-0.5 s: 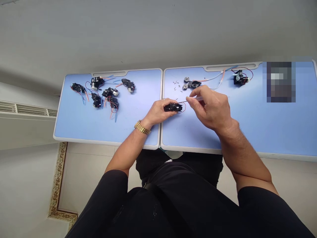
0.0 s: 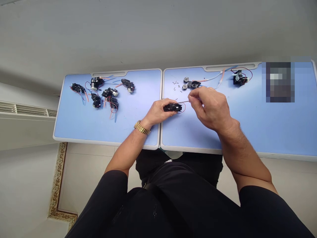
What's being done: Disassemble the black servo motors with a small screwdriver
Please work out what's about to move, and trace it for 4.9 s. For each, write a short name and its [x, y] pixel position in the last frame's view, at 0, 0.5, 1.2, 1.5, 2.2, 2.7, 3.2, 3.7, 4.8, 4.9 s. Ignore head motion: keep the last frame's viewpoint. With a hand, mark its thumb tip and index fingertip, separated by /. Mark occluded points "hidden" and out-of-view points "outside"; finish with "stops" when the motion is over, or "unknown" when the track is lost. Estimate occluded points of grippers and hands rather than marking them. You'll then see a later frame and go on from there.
right hand: [191, 98]/[190, 100] [191, 100]/[189, 96] [191, 99]/[189, 94] [193, 95]/[190, 97] [190, 92]/[188, 93] [194, 96]/[192, 95] [192, 98]/[192, 95] [197, 96]/[195, 98] [192, 101]/[189, 102] [192, 101]/[189, 102]

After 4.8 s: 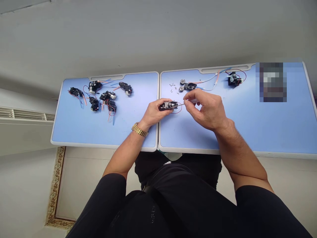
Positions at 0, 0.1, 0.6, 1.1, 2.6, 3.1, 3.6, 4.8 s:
right hand: [187, 103]/[185, 104] [188, 103]/[185, 104] [184, 105]/[183, 107] [183, 108]/[178, 109] [183, 106]/[183, 106] [183, 107]/[183, 109] [186, 107]/[183, 107] [188, 106]/[185, 107]

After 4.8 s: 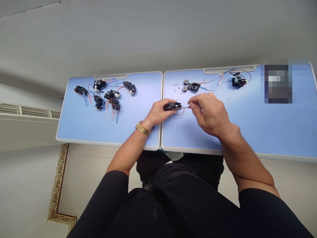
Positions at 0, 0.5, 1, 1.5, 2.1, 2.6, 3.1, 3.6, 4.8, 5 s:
small clear-handled screwdriver: [189, 107] [190, 105] [189, 105] [190, 106] [190, 105] [190, 105] [191, 105] [194, 104] [198, 95] [197, 97]
right hand: [192, 105]/[189, 107] [192, 107]/[187, 105] [190, 107]/[188, 104] [191, 105]/[190, 103] [193, 106]/[189, 104] [192, 106]/[187, 100] [191, 106]/[188, 102] [196, 105]/[192, 101] [201, 95]/[198, 94] [199, 98]/[196, 96]

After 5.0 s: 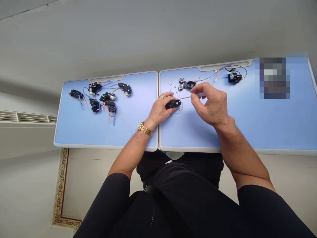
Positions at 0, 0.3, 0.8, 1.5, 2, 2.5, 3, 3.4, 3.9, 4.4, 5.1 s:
small clear-handled screwdriver: [192, 96] [192, 97] [191, 93] [195, 92] [197, 91] [186, 101] [186, 101] [186, 101] [185, 104] stops
left hand: [173, 108]/[177, 100] [174, 108]/[176, 100] [174, 108]/[176, 102] [174, 108]/[179, 98] [171, 109]/[173, 100] [172, 109]/[172, 101] [172, 111]/[175, 103] [171, 111]/[174, 104] [172, 113]/[175, 106] [171, 114]/[176, 108] [172, 115]/[176, 109]
right hand: [195, 96]/[191, 95] [194, 96]/[190, 94] [192, 92]/[187, 94] [196, 90]/[192, 94] [200, 90]/[198, 91] [187, 102]/[187, 104] [187, 102]/[186, 105] [187, 103]/[185, 105] [184, 102]/[188, 106] [184, 106]/[183, 112] [185, 103]/[186, 106]

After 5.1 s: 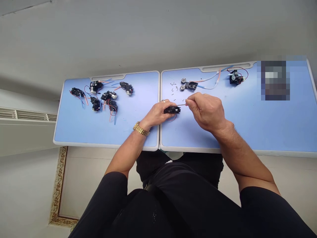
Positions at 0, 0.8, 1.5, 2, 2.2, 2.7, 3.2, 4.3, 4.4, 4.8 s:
small clear-handled screwdriver: [188, 104] [188, 105] [188, 102] [188, 103] [188, 102] [188, 101] [190, 104] [189, 101] [190, 103] [192, 99]
right hand: [187, 103]/[187, 106] [188, 103]/[189, 105] [189, 105]/[186, 101] [188, 102]/[189, 102] [190, 103]/[187, 101] [189, 103]/[187, 99] [190, 102]/[189, 104] [189, 103]/[187, 99] [189, 101]/[189, 102] [196, 99]/[190, 99]

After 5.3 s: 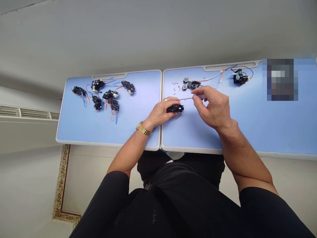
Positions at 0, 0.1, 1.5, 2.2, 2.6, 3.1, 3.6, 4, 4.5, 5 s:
small clear-handled screwdriver: [194, 98] [196, 96] [193, 105] [189, 105] [188, 107] [188, 107] stops
right hand: [196, 97]/[192, 96] [198, 95]/[194, 94] [193, 103]/[191, 103] [188, 106]/[188, 107] [190, 109]/[184, 107] [191, 108]/[186, 104] [192, 107]/[188, 104] [191, 107]/[187, 104] [190, 106]/[188, 104] [191, 105]/[191, 103]

